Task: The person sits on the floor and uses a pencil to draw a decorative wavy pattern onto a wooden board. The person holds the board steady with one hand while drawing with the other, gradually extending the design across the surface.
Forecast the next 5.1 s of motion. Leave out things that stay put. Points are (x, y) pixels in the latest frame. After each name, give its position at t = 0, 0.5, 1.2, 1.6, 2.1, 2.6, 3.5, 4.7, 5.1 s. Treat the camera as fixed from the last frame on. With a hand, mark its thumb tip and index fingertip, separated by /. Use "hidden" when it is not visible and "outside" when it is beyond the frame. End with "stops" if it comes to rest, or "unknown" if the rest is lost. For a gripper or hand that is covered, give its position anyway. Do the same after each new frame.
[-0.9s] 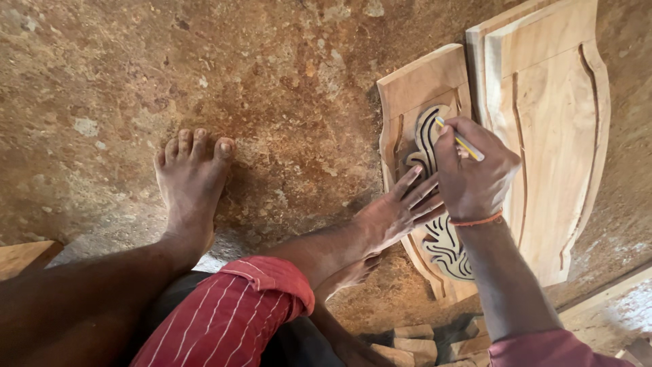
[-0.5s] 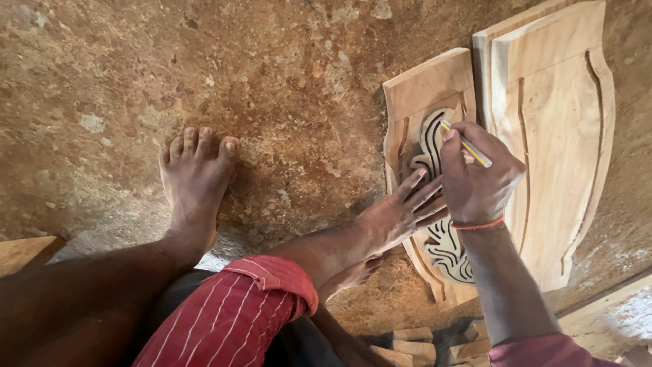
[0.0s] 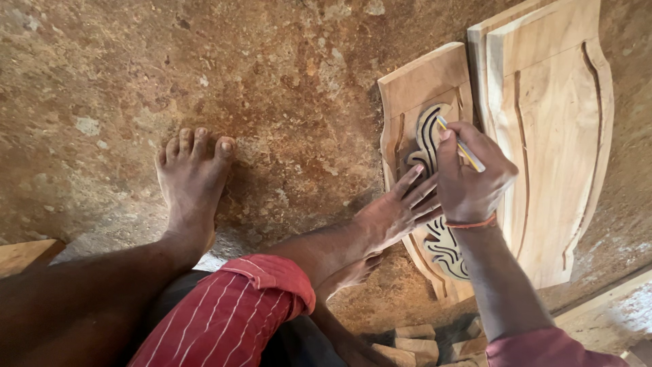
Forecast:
yellow and white striped pencil: (461, 144) (463, 140) (458, 147) (456, 151) (457, 162) (455, 167) (448, 163) (448, 162) (450, 174)
left hand: (396, 234)/(444, 212) (403, 228)/(448, 210) (402, 228)/(444, 210) (401, 229)/(443, 210) (398, 229)/(441, 213) (390, 223)/(438, 211) (387, 229)/(428, 210) (378, 239)/(430, 223) (379, 240)/(429, 224)
right hand: (452, 133)/(451, 124) (455, 130)/(450, 122) (452, 134)/(445, 127) (449, 140)/(442, 132) (449, 151)/(440, 148) (445, 159)/(440, 154) (439, 154)/(436, 148) (439, 156)/(437, 150) (440, 162)/(436, 170)

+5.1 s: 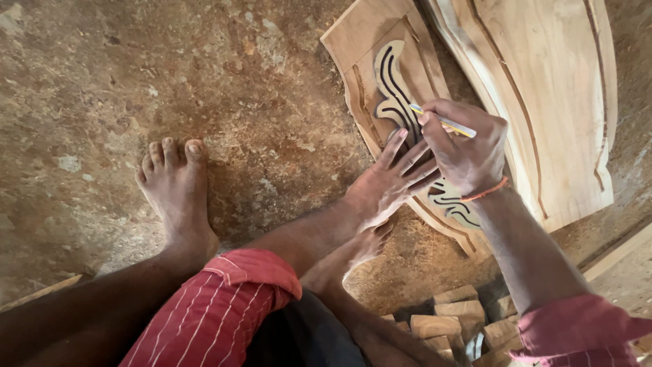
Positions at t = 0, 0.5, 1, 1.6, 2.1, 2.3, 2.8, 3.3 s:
yellow and white striped pencil: (442, 120) (449, 133) (452, 138) (450, 144) (452, 144) (451, 143) (445, 141) (441, 138)
right hand: (427, 111)/(427, 120) (434, 122)/(429, 130) (433, 124)/(433, 134) (435, 132)/(432, 142) (438, 133)/(434, 136) (437, 135)/(434, 136) (428, 138)/(424, 139) (425, 131)/(427, 127)

